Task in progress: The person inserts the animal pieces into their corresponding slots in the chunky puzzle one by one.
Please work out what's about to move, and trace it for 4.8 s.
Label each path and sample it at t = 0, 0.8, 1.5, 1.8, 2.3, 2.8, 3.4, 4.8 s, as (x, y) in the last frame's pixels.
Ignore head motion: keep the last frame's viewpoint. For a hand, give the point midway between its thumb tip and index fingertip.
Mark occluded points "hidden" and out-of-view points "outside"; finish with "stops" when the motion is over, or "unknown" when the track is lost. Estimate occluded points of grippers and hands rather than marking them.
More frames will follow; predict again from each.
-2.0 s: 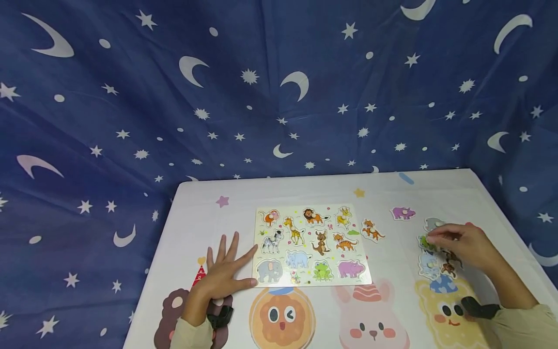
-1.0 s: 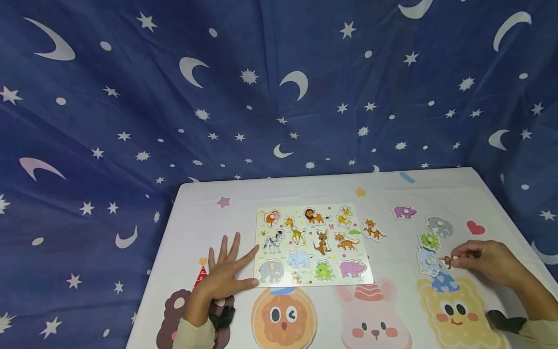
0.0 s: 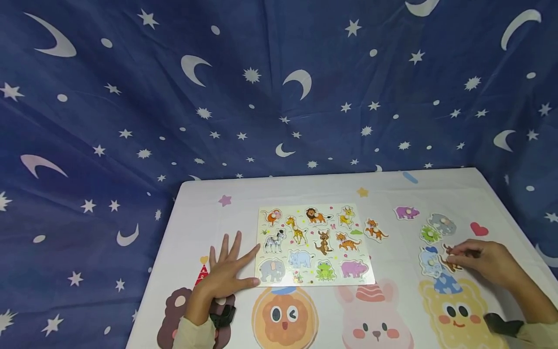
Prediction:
brown kangaroo puzzle piece: (451, 261) (419, 243) (356, 239) (343, 240) (326, 240) stops
right hand: (447, 258) (417, 243) (357, 238) (342, 238) (326, 239) (322, 242) stops

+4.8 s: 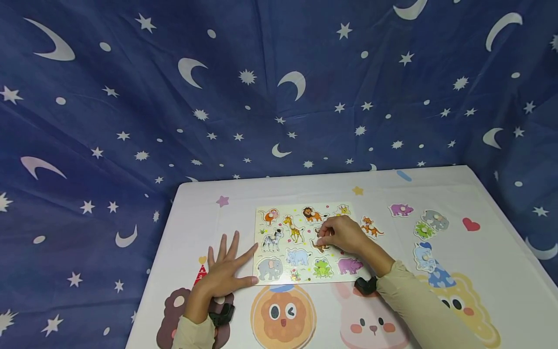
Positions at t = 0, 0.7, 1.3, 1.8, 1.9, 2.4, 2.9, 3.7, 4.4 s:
right hand: (318, 241) (323, 238) (349, 226) (368, 218) (370, 219) (370, 225) (370, 228) stops

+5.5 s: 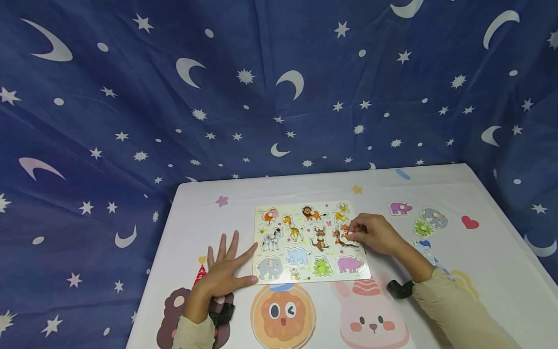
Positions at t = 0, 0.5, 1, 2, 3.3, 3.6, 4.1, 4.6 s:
right hand: (348, 236) (342, 239) (341, 238) (341, 239) (372, 212) (385, 205) (411, 202) (440, 208)

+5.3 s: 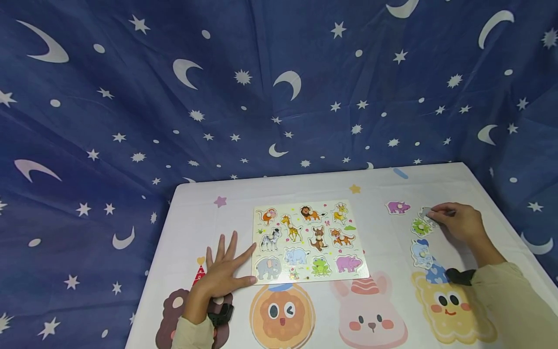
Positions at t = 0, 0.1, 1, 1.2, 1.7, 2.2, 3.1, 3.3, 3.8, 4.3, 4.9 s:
gray elephant puzzle piece: (430, 214) (430, 214) (429, 215) (424, 213) (392, 210) (350, 218) (288, 253) (279, 260) (269, 269) stops
right hand: (430, 211) (430, 212) (431, 214) (427, 211) (394, 208) (350, 216) (286, 251) (278, 257) (269, 267) (265, 269) (264, 270)

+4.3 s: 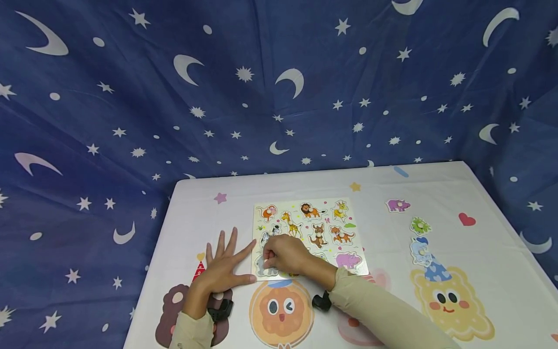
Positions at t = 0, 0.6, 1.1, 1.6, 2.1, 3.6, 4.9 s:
light blue rhino puzzle piece: (420, 250) (420, 250) (420, 250) (420, 250) (420, 250) (419, 251) (406, 244)
right hand: (264, 264) (263, 265) (268, 266) (295, 255) (343, 228) (418, 253) (406, 246)

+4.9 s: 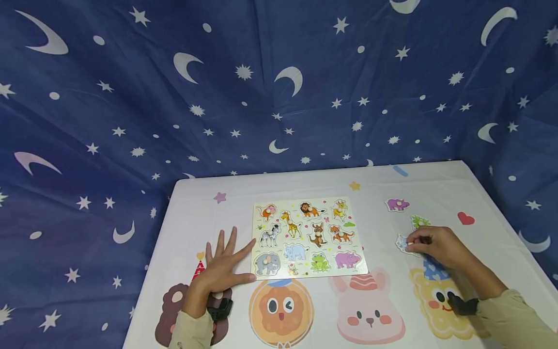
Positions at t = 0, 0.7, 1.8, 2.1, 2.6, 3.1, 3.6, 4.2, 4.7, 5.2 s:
light blue rhino puzzle piece: (405, 243) (375, 238) (304, 251) (295, 251) stops
right hand: (405, 245) (376, 240) (304, 252) (296, 253) (292, 254) (292, 253) (292, 254) (292, 255) (291, 255) (307, 244)

